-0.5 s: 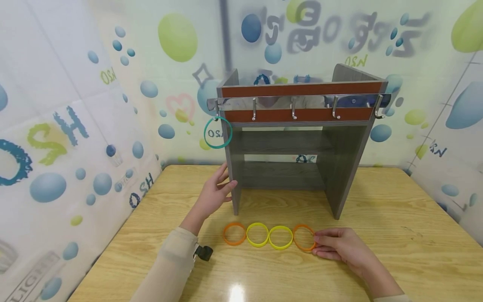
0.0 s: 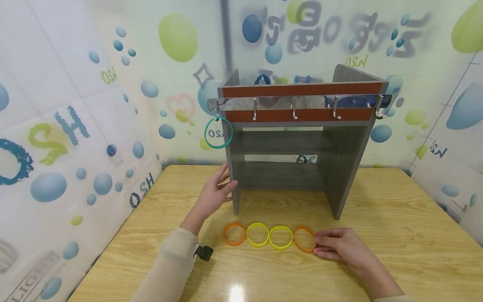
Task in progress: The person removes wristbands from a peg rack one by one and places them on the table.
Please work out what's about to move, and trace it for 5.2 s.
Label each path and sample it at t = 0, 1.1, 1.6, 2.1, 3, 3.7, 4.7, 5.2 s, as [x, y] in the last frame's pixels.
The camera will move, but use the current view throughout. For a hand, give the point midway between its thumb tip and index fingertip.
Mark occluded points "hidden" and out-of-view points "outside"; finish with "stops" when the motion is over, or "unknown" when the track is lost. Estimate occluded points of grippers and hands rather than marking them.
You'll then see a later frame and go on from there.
teal wristband: [218, 133] [218, 133] [218, 133] [218, 133] [218, 133] [219, 133] [220, 143] [269, 189]
right hand: [311, 240] [298, 210] [280, 190] [266, 171] [229, 138] [225, 135] [230, 143] [278, 191]

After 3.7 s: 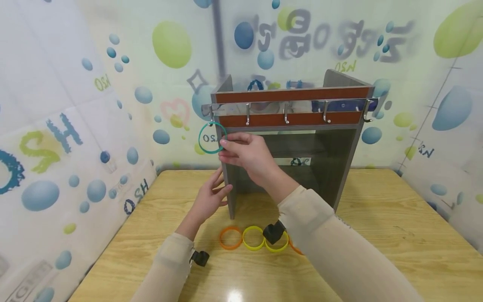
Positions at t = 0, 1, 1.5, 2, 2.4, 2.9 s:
teal wristband: [213, 138] [214, 147] [263, 192] [347, 228] [343, 230] [329, 236]
right hand: [219, 139] [223, 147] [272, 194] [355, 230] [349, 233] [338, 235]

